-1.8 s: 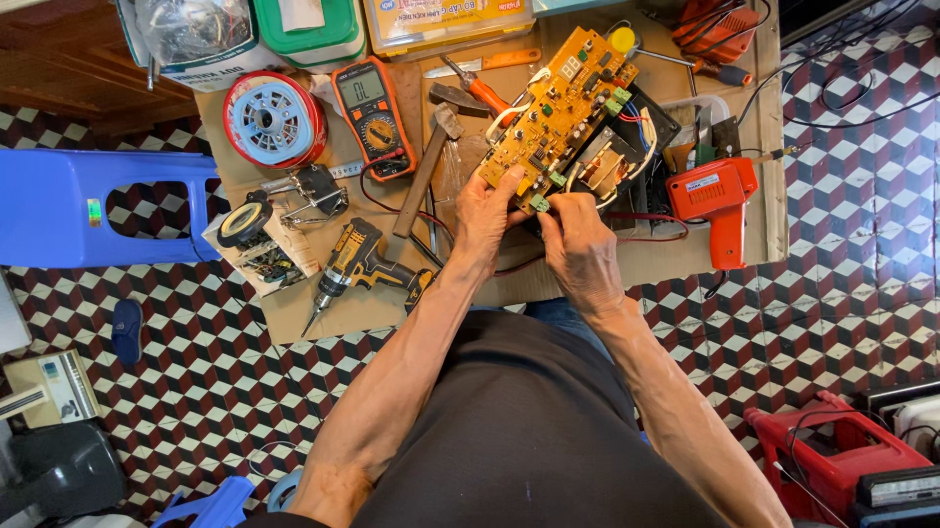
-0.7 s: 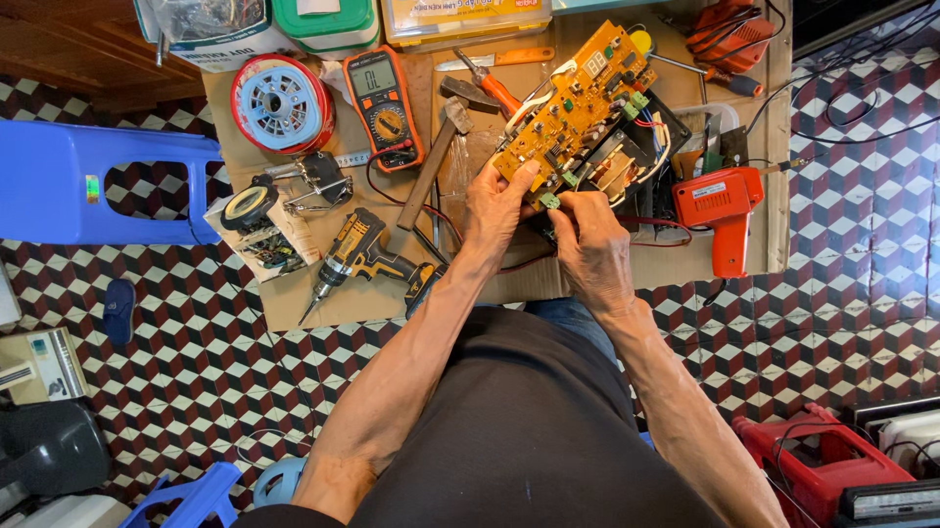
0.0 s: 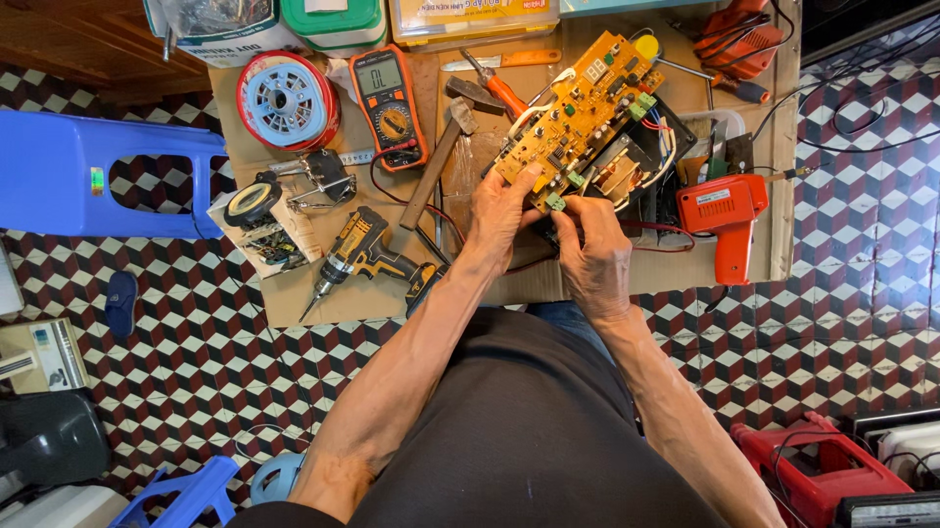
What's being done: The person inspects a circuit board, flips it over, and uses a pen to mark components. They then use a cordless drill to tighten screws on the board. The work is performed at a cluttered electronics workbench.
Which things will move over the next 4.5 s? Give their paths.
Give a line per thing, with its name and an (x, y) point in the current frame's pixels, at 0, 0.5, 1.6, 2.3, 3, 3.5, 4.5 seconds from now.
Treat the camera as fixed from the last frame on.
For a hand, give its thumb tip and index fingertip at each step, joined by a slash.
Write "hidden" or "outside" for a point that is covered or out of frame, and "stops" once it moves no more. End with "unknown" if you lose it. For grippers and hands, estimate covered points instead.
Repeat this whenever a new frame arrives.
left hand: (533, 166)/(534, 160) (536, 169)/(539, 164) (537, 170)/(542, 163) (540, 168)/(540, 169) (540, 171)/(542, 170) (537, 173)/(542, 172) (542, 174)/(547, 175)

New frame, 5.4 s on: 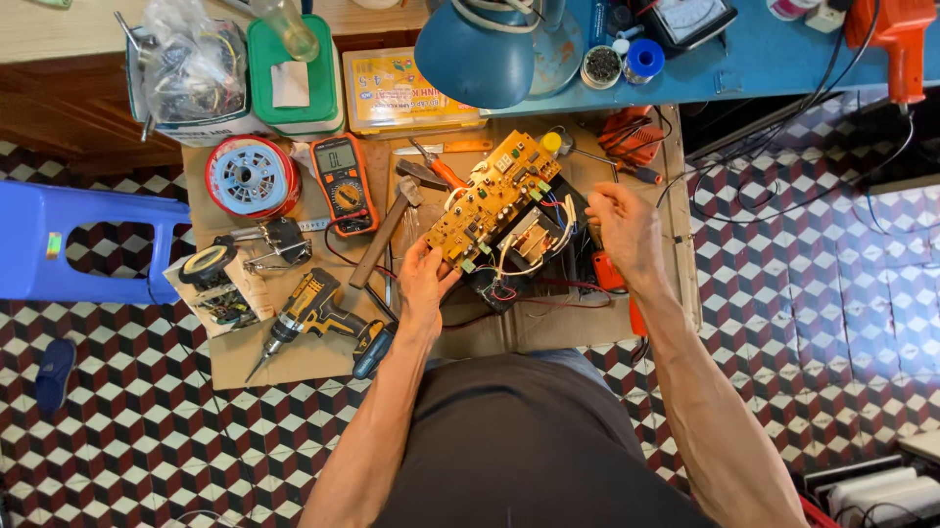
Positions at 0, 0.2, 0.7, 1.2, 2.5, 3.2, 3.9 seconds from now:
left hand: (437, 252)/(434, 237) (443, 250)/(430, 234) (450, 259)/(431, 243) (446, 254)/(432, 244) (441, 201)/(440, 202) stops
right hand: (597, 197)/(595, 191) (580, 164)/(574, 158) (578, 172)/(567, 163) (573, 181)/(565, 163) (499, 218)/(501, 200) (453, 274)/(449, 222) (446, 244)/(436, 216)

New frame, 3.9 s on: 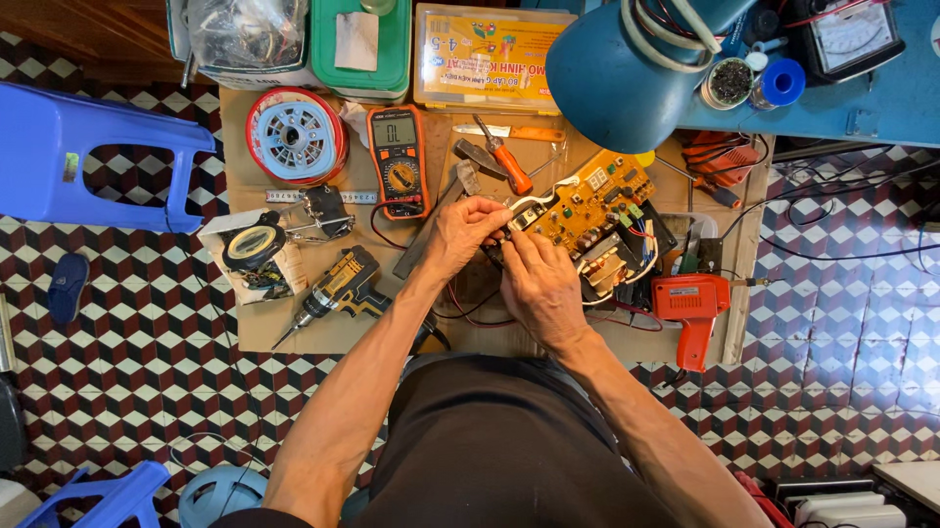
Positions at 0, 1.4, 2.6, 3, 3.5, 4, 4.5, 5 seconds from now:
left hand: (505, 213)/(507, 211) (512, 221)/(508, 216) (511, 235)/(506, 227) (512, 234)/(503, 221) (512, 235)/(506, 224) (502, 238)/(493, 208) (500, 224)/(503, 213) (502, 224)/(503, 215)
right hand: (510, 268)/(506, 238) (528, 291)/(530, 272) (516, 306)/(515, 284) (511, 283)/(513, 265) (505, 278)/(509, 261) (501, 282)/(503, 262) stops

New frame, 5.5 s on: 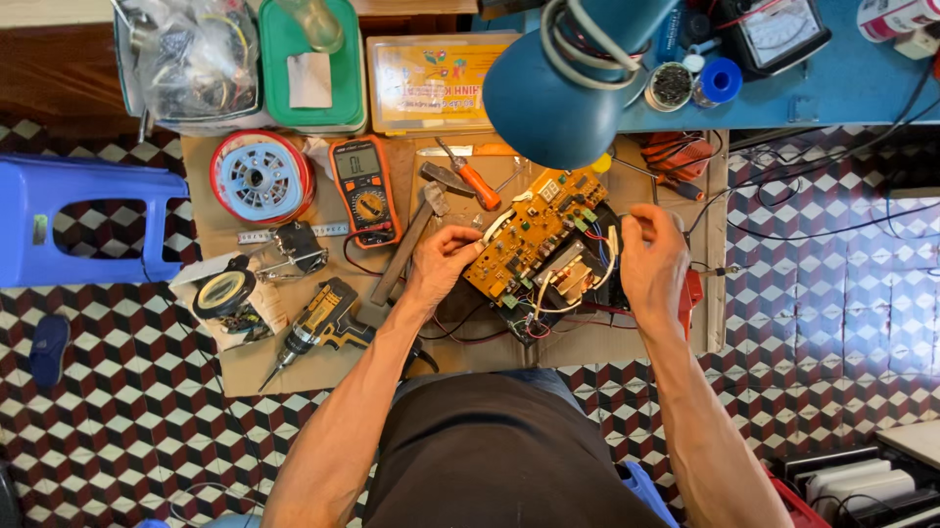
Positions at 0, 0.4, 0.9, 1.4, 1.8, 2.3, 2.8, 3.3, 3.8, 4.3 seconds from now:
black device case with transformer: (562, 276) (571, 265) stops
light blue plastic spoked disc: (257, 179) (257, 179) (257, 179) (257, 179) (257, 179) (257, 179) (257, 179) (257, 179) (257, 179) (272, 192)
left hand: (479, 247)/(479, 238) (500, 300)/(471, 243) (500, 301)/(480, 240) (499, 303)/(477, 237) (499, 301)/(476, 247) (500, 304)/(477, 247) (368, 299)/(373, 299) (349, 360)/(377, 359) (206, 253)/(192, 240) (270, 207)/(247, 172)
right hand: (630, 222)/(635, 212) (609, 182)/(607, 179) (613, 186)/(616, 192) (616, 191)/(616, 197) (622, 195)/(622, 195) (624, 202)/(625, 202) (683, 215)/(687, 199) (497, 312)/(484, 309) (366, 317)/(371, 303) (348, 274)/(361, 266)

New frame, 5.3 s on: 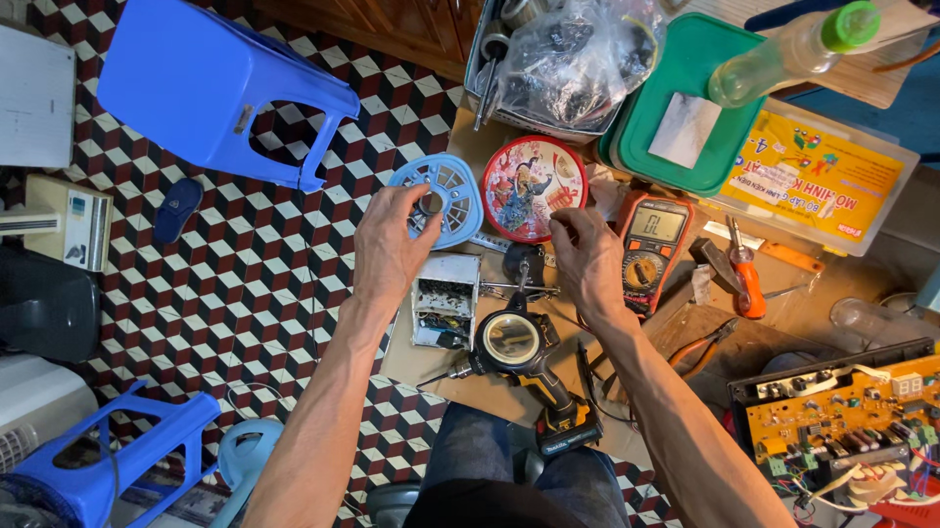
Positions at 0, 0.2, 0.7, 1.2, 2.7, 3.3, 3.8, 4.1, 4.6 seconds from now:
light blue plastic spoked disc: (436, 201) (436, 202) (438, 209) (438, 207) (442, 208) (452, 210) (451, 212) (451, 214) (462, 209)
left hand: (438, 219)/(423, 186) (438, 219)/(423, 187) (439, 223)/(423, 192) (436, 223)/(420, 191) (442, 222)/(427, 191) (455, 224)/(439, 193) (454, 228)/(438, 197) (455, 228)/(439, 197) (469, 220)/(455, 187)
right hand: (554, 224)/(558, 218) (540, 200)/(547, 185) (540, 191)/(542, 184) (599, 209)/(587, 208) (537, 204)/(545, 200) (584, 201)/(576, 212) (553, 210)/(562, 207) (576, 208)/(560, 216) (526, 207)/(538, 203)

